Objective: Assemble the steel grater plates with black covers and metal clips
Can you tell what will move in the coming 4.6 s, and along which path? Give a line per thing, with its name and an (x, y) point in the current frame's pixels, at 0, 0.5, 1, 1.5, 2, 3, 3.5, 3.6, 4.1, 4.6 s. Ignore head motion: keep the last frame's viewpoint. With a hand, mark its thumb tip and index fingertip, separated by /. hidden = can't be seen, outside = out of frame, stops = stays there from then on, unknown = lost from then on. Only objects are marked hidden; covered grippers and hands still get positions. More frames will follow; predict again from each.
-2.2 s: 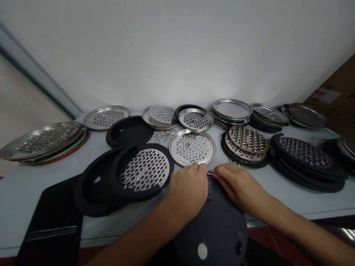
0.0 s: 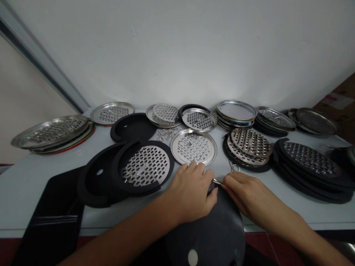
black cover with steel plates fitted: (206, 231) (208, 235) hidden outside hidden (322, 160) outside stops
metal clip: (217, 182) (216, 180) (251, 165) outside hidden hidden hidden hidden hidden hidden
black round cover: (312, 185) (312, 185) (312, 185) (313, 184) (315, 183) (216, 205) (214, 200) (213, 205) (208, 204) (208, 204)
stack of black covers: (311, 167) (311, 167) (311, 167) (311, 167) (325, 170) (218, 186) (215, 183) (214, 186) (210, 193) (143, 158)
flat perforated steel disc: (311, 158) (311, 158) (311, 158) (311, 158) (330, 163) (222, 176) (219, 174) (218, 178) (217, 183) (157, 147)
rimmed perforated steel plate: (194, 148) (194, 148) (194, 148) (194, 148) (194, 148) (194, 148) (194, 148) (194, 148) (194, 148) (189, 139)
left hand: (215, 188)/(209, 183) (218, 191)/(211, 179) (227, 176)/(218, 172) (303, 193)/(284, 182) (337, 196)/(337, 187) (198, 212)/(215, 200) (206, 219)/(205, 200) (206, 225)/(205, 203) (188, 206)/(195, 211) (121, 166)/(116, 175)
right hand: (225, 187)/(226, 196) (221, 178)/(222, 182) (259, 147)/(254, 150) outside unknown

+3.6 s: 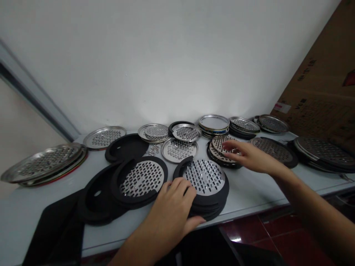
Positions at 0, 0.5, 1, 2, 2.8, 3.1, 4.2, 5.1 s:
black round cover: (202, 199) (195, 199) stops
stack of black covers: (201, 184) (198, 186) (142, 168) (137, 167) (142, 167) (144, 168) (143, 164) (142, 158)
flat perforated steel disc: (204, 177) (202, 179) (152, 160) (146, 159) (152, 155) (154, 156) (151, 158) (147, 153)
rimmed perforated steel plate: (179, 150) (179, 150) (178, 150) (177, 144) (186, 152) (191, 163) (185, 148) (185, 148)
plain steel tray: (214, 122) (214, 122) (214, 122) (214, 122) (214, 122) (214, 122) (213, 122) (191, 174)
left hand: (199, 217)/(196, 199) (182, 201)/(187, 203) (124, 178)/(121, 184) (131, 192)/(134, 169) (151, 169)/(152, 157) (151, 167)/(154, 158) (157, 166)/(150, 159) unknown
right hand: (225, 153)/(221, 147) (199, 160)/(204, 161) (187, 158)/(182, 152) (192, 145)/(190, 146) (196, 157)/(194, 158) (204, 180)/(200, 182) (216, 129)/(217, 129) (201, 196)/(197, 198)

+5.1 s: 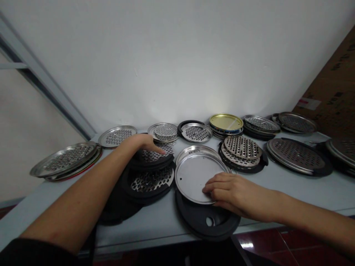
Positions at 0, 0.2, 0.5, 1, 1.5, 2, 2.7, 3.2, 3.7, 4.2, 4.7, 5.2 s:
flat perforated steel disc: (157, 153) (156, 152) (155, 147) (188, 160) (189, 154) (159, 133) (152, 133) (178, 144) hidden hidden hidden hidden
rimmed perforated steel plate: (195, 150) (195, 150) (195, 150) (195, 153) (194, 157) (193, 160) (202, 148) (205, 148) (199, 154) (202, 159) (210, 167) (208, 188)
plain steel tray: (202, 177) (201, 176) (201, 175) (201, 174) (190, 155) (158, 132) (150, 132) (186, 145) (197, 154) (202, 159) (210, 169) (208, 190)
right hand: (213, 203)/(209, 204) (213, 206)/(208, 207) (213, 210)/(207, 206) (213, 155)/(213, 153) (209, 124)/(206, 127) (200, 181)/(200, 177) (212, 143)/(211, 147) (222, 130)/(215, 131) (208, 134)/(209, 136) (209, 134)/(209, 140) (209, 143)/(206, 146) (200, 165)/(207, 166)

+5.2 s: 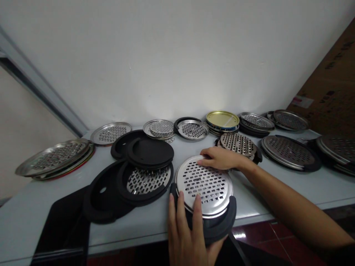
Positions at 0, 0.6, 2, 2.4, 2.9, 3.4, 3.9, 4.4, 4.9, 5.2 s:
black round cover: (203, 210) (203, 215) (201, 215) (199, 206) (200, 201) stops
rimmed perforated steel plate: (204, 185) (203, 194) hidden hidden hidden hidden hidden hidden hidden hidden
plain steel tray: (204, 188) (203, 196) hidden hidden hidden hidden hidden hidden hidden hidden
metal clip: hidden hidden hidden hidden (190, 178) (179, 182) (182, 181) (190, 183) (192, 156) (202, 150)
left hand: (214, 225)/(198, 199) (209, 238)/(193, 212) (193, 237)/(201, 215) (208, 234)/(196, 200) (186, 204)/(178, 187) (181, 185)/(179, 181) (181, 178)/(180, 180) (183, 179)/(183, 183) (192, 149)/(191, 153) (200, 146)/(199, 155)

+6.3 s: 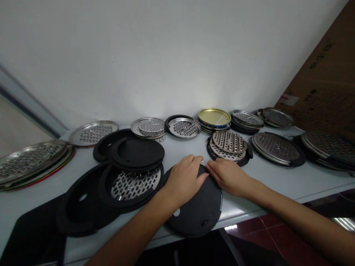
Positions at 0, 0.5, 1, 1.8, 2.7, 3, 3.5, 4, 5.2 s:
left hand: (205, 172)/(203, 162) (201, 172)/(200, 162) (201, 172)/(200, 169) (200, 172)/(200, 168) (200, 172)/(200, 167) (201, 172)/(200, 170) (200, 173)/(199, 173) stops

